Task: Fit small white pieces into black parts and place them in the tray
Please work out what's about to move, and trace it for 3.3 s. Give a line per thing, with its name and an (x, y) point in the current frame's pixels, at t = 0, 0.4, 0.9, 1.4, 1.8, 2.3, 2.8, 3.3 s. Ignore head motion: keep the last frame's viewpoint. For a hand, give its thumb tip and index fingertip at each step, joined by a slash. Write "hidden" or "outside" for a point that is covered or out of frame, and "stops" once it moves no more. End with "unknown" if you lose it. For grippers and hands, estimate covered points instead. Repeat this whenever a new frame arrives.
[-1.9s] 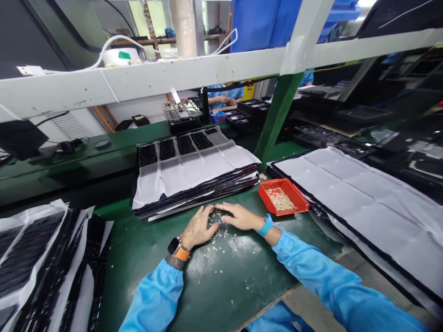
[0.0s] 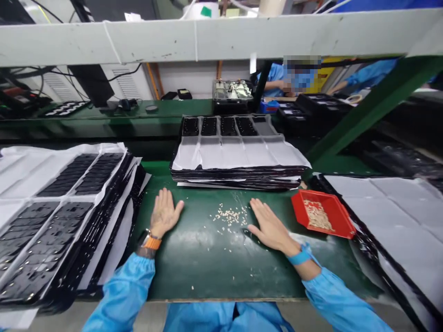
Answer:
pile of small white pieces: (230, 217) (225, 219) (237, 229) (224, 226) (220, 227) (212, 227) (213, 239) (213, 239)
left hand: (183, 200)/(172, 190) (205, 225)/(199, 204) (236, 240)/(237, 212) (207, 282)/(191, 245) (225, 225)/(215, 201) (220, 297)/(231, 310) (226, 276)/(244, 271) (236, 290)/(252, 288)
right hand: (246, 223)/(248, 200) (221, 218)/(223, 196) (250, 220)/(250, 201) (237, 237)/(240, 209) (215, 240)/(226, 212) (211, 247)/(214, 215) (225, 252)/(219, 220) (218, 247)/(217, 215)

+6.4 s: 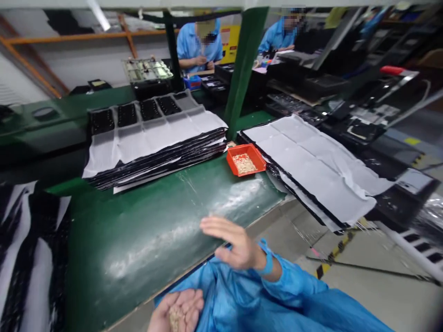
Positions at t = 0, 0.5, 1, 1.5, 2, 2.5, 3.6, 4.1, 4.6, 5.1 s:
left hand: (183, 290)/(190, 288) (261, 137)/(261, 142) (258, 133)/(261, 137) (259, 145)/(260, 147) (256, 154)/(260, 156) (245, 151)/(245, 154) (122, 135)/(131, 158) (111, 140)/(126, 162) (103, 142)/(126, 163) (109, 143)/(128, 165)
right hand: (215, 258)/(200, 235) (253, 197)/(248, 188) unknown

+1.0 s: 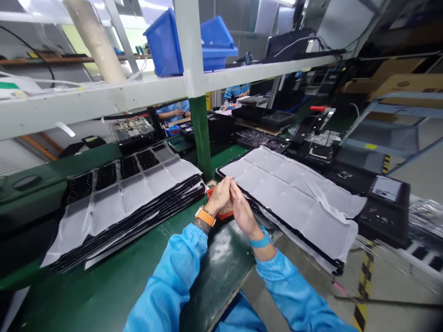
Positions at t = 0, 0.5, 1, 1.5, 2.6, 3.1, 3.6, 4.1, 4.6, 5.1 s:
left hand: (228, 177)/(234, 178) (232, 187)/(234, 188) (232, 196)/(236, 196) (214, 203)/(214, 206) (77, 226)/(83, 250) (59, 240)/(75, 259) (46, 249)/(71, 265) (56, 244)/(76, 263) (76, 234)/(79, 263) (74, 232)/(82, 255)

